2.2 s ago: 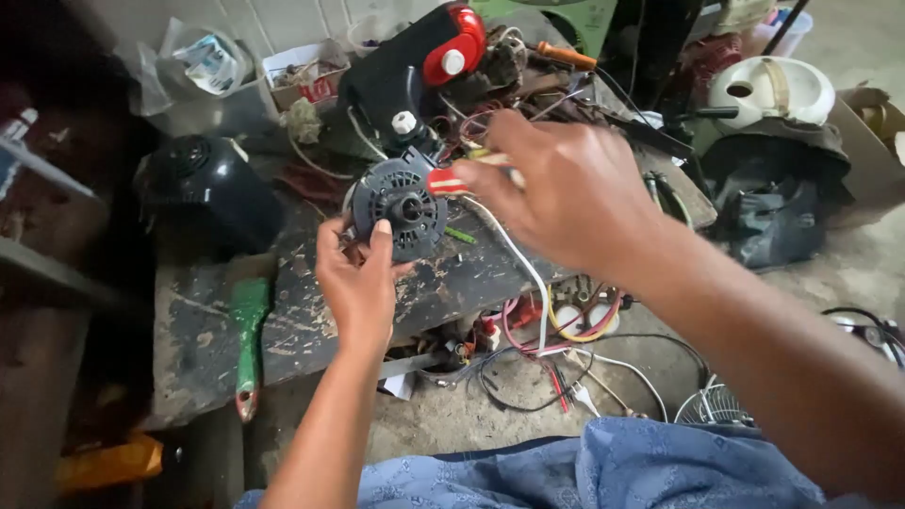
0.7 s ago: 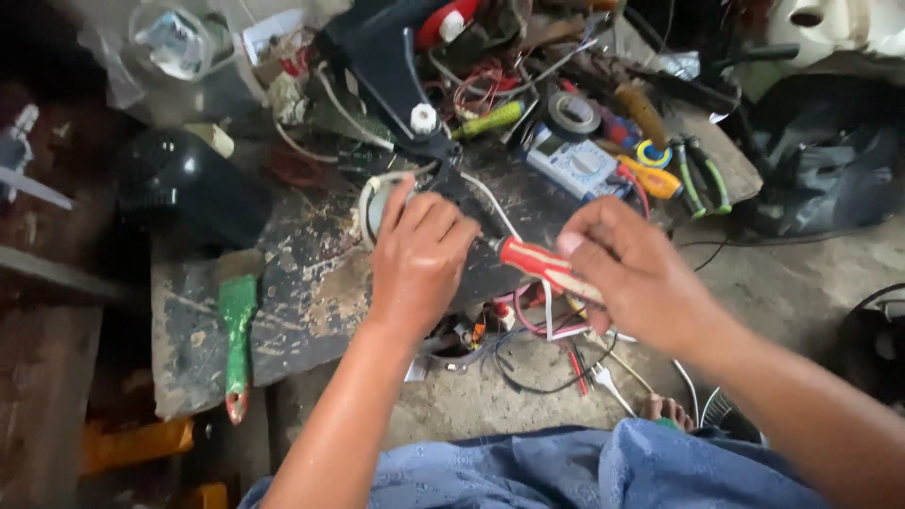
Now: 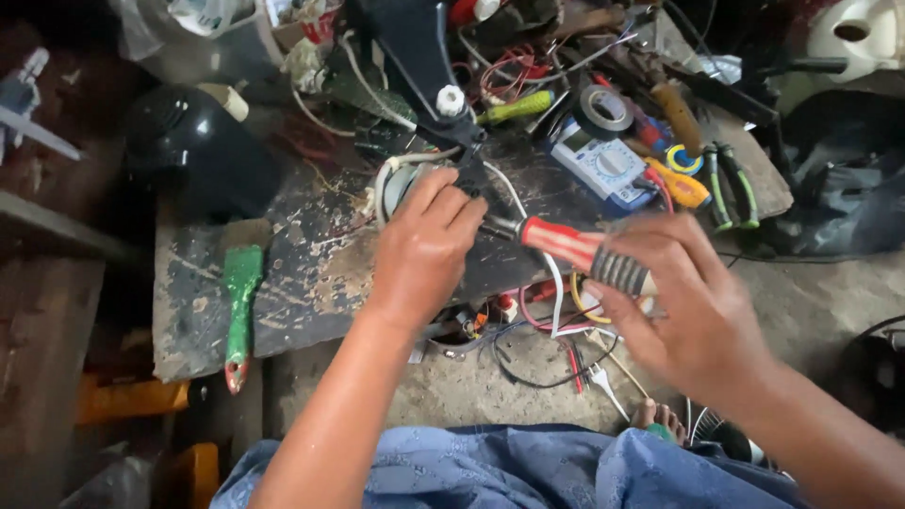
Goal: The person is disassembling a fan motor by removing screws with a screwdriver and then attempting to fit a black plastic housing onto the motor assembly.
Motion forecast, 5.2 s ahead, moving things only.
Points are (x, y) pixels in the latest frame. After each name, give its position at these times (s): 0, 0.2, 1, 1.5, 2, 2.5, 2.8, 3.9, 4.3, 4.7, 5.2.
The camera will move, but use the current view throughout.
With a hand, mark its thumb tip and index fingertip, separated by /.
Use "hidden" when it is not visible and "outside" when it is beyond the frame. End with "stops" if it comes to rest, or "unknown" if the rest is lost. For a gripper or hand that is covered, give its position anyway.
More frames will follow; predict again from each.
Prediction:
red and white screwdriver: (554, 240) (556, 241) (556, 232) (555, 237) (552, 253) (550, 244) (561, 246) (567, 270) (566, 263) (562, 258) (550, 258)
fan motor assembly with black bracket: (413, 195) (411, 190) (432, 199) (432, 199) (428, 198) (435, 203) (444, 204) stops
left hand: (451, 206)/(478, 205) (452, 214)/(475, 216) (428, 216)/(432, 182) (429, 221)/(433, 184) (430, 223)/(430, 186) (429, 225)/(432, 187) (427, 227)/(434, 190) (430, 228)/(429, 198) stops
right hand: (592, 287)/(611, 244) (607, 274)/(612, 228) (600, 274)/(604, 231) (626, 240)/(603, 234) (568, 274)/(588, 244) (571, 270)/(573, 235) (575, 265)/(579, 240) (585, 279)/(580, 261) (590, 275)/(579, 261) (579, 271)/(581, 257) (578, 261)/(572, 267)

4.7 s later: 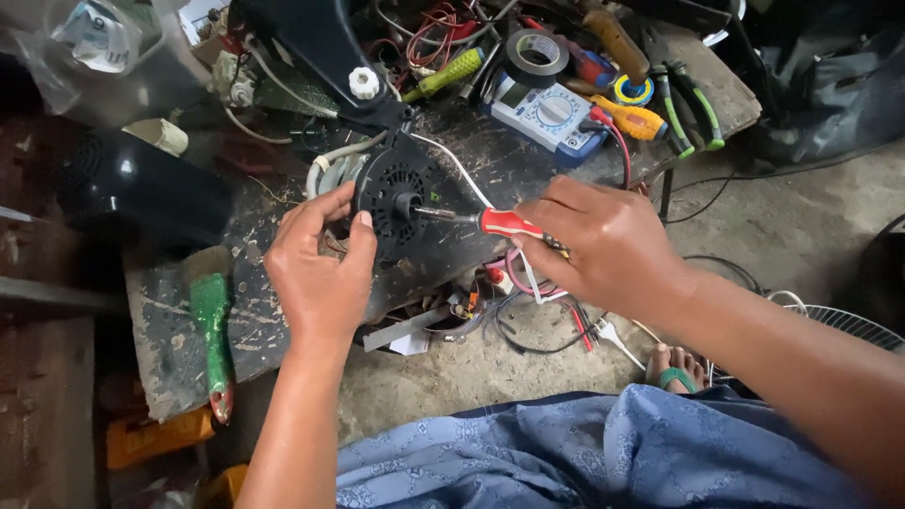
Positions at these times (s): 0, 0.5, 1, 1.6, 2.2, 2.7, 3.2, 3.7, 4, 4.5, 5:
red and white screwdriver: (499, 223) (492, 226) (503, 231) (496, 251) (491, 254) (486, 252) (471, 247) (482, 251) (482, 254) (514, 229) (507, 199)
left hand: (360, 220)/(352, 190) (358, 219)/(351, 187) (360, 220)/(352, 188) (369, 245)/(349, 218) (402, 248)/(358, 241) (403, 245)/(364, 239) (401, 246)/(365, 239) (398, 251)/(371, 251) (389, 247)/(376, 257) (389, 245)/(362, 270) (374, 227)/(352, 203)
right hand: (518, 234)/(519, 219) (520, 223)/(517, 230) (530, 254)/(534, 231) (514, 274)/(521, 255) (516, 268)/(519, 256) (511, 274)/(512, 287) (471, 242)/(510, 255) (506, 269)/(522, 257) (510, 281)/(517, 261) (539, 245)/(512, 225) (528, 218)/(523, 189)

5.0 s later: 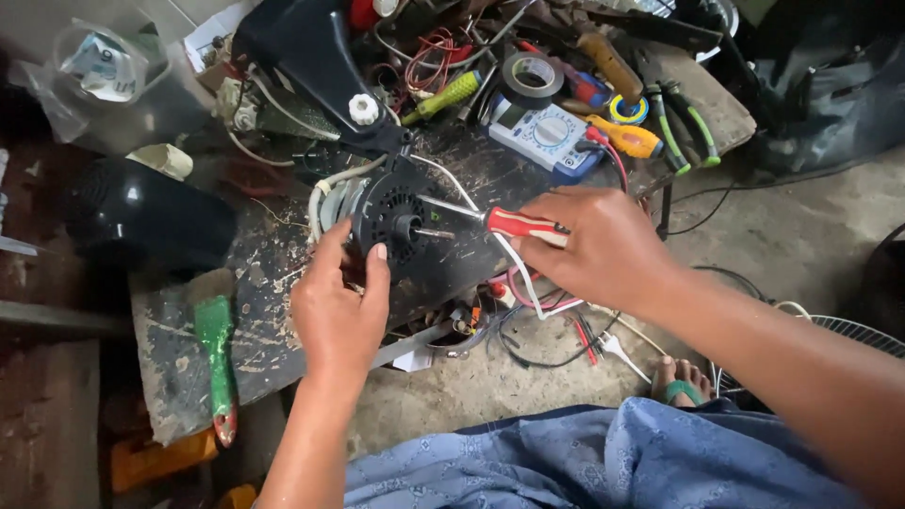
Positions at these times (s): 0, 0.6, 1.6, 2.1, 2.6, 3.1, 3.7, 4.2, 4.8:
red and white screwdriver: (503, 222) (498, 225) (496, 213) (503, 216) (502, 174) (476, 175) stops
left hand: (373, 251)/(351, 228) (371, 247)/(361, 222) (374, 248)/(359, 222) (371, 246)/(360, 215) (390, 273)/(358, 225) (373, 300)/(351, 240) (374, 287)/(358, 245) (380, 283)/(364, 240) (389, 280)/(375, 238)
right hand: (525, 239)/(520, 210) (521, 239)/(513, 221) (514, 231)/(526, 216) (515, 239)/(523, 215) (519, 204)/(518, 172) (505, 192)/(487, 173) (464, 234)/(464, 227) (455, 235)/(464, 235) (465, 228)/(468, 225)

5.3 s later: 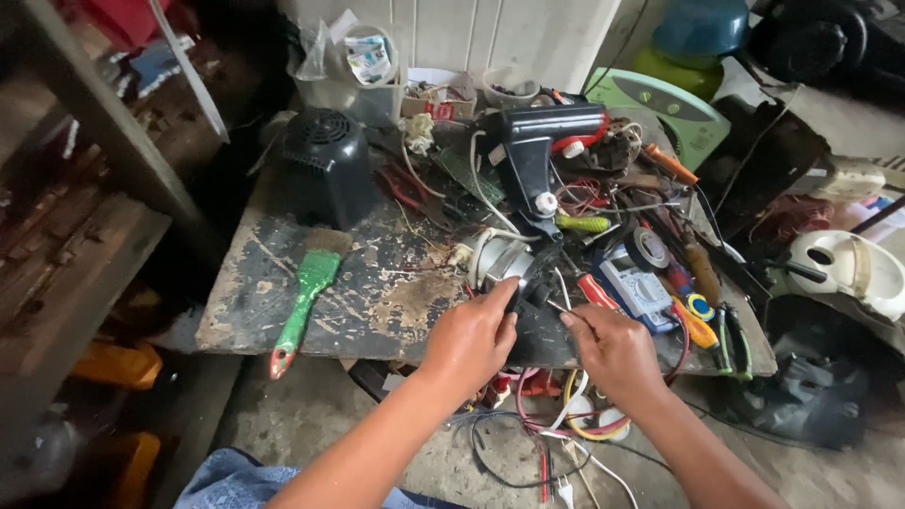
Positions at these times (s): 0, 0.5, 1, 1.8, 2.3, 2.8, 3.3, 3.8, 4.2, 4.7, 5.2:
fan motor assembly with black bracket: (512, 271) (513, 268) (508, 272) (511, 272) (562, 255) (587, 267) (596, 279) (597, 321) (593, 340) (600, 328) (567, 344)
black plastic motor housing: (328, 165) (328, 165) (328, 165) (331, 151) (322, 139) (414, 139) (423, 142) (524, 161) (543, 226) (541, 259) (503, 291)
left hand: (512, 324)/(515, 287) (511, 318)/(519, 278) (430, 210)/(421, 186) (352, 171)/(282, 119) (337, 155)/(272, 135) (350, 141)/(374, 144) (336, 172)/(386, 127) (410, 167)/(437, 70) (452, 181)/(475, 101) (522, 282)/(461, 148) (442, 312)/(434, 197)
right hand: (568, 319)/(566, 318) (568, 321)/(570, 318) (523, 338)/(566, 260) (491, 324)/(535, 245) (550, 302)/(601, 223) (585, 327)/(635, 250) (617, 341)/(634, 260) (626, 370)/(637, 266) (590, 379)/(613, 271) (560, 376)/(622, 274) (532, 399)/(590, 290)

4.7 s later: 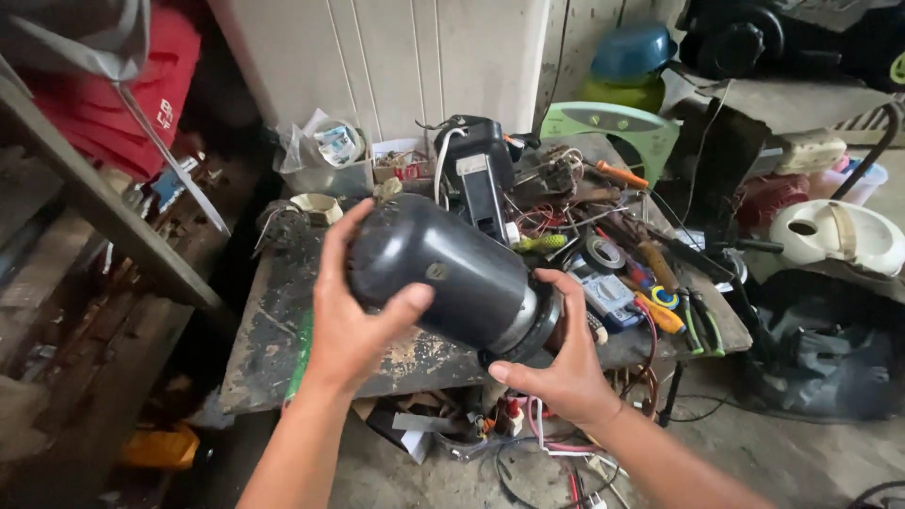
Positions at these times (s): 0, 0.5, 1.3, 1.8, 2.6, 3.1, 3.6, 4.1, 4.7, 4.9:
fan motor assembly with black bracket: (525, 322) (509, 343) (475, 336) (493, 312) (490, 293) (484, 306) (482, 310) (489, 313) (481, 308) (481, 308)
black plastic motor housing: (436, 273) (433, 305) (363, 307) (361, 312) (254, 329) stops
left hand: (424, 293)/(372, 206) (381, 329)/(376, 244) (310, 297)/(316, 274) (332, 289)/(301, 265) (450, 321)/(459, 313) (415, 314)/(430, 309) (405, 324)/(430, 321) (455, 283)/(433, 300) (449, 325)/(450, 294) (452, 314)/(442, 326)
right hand: (495, 367)/(540, 275) (488, 395)/(521, 294) (480, 394)/(503, 299) (497, 362)/(526, 278) (494, 350)/(525, 279) (487, 362)/(517, 282) (489, 358)/(515, 283) (492, 356)/(516, 281) (485, 355)/(512, 283) (483, 357)/(512, 281)

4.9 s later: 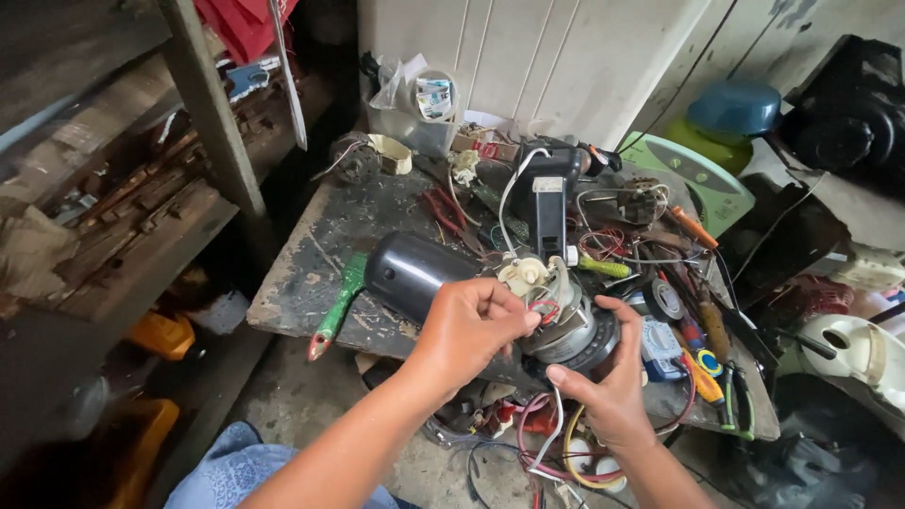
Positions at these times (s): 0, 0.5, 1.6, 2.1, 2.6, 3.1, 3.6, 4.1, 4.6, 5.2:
fan motor assembly with black bracket: (560, 318) (562, 318) (567, 320) (572, 317) (559, 319) (554, 334) (545, 342) (543, 341) (536, 341) (536, 349)
black plastic motor housing: (416, 273) (416, 273) (416, 273) (425, 286) (428, 282) (479, 298) (500, 304) (499, 304) (510, 315) (521, 320)
left hand: (538, 315)/(524, 324) (525, 323)/(538, 320) (482, 330)/(489, 342) (442, 301)/(440, 240) (399, 319)/(419, 236) (425, 337)/(450, 251) (424, 346)/(458, 260) (417, 347)/(457, 261) (472, 396)/(466, 281) (503, 390)/(484, 293)
right hand: (551, 368)/(597, 302) (559, 368)/(603, 302) (569, 370)/(610, 302) (578, 367)/(618, 299) (566, 375)/(606, 302) (541, 392)/(591, 310) (533, 392)/(577, 307) (531, 393)/(573, 308) (522, 391)/(560, 309) (526, 397)/(555, 314)

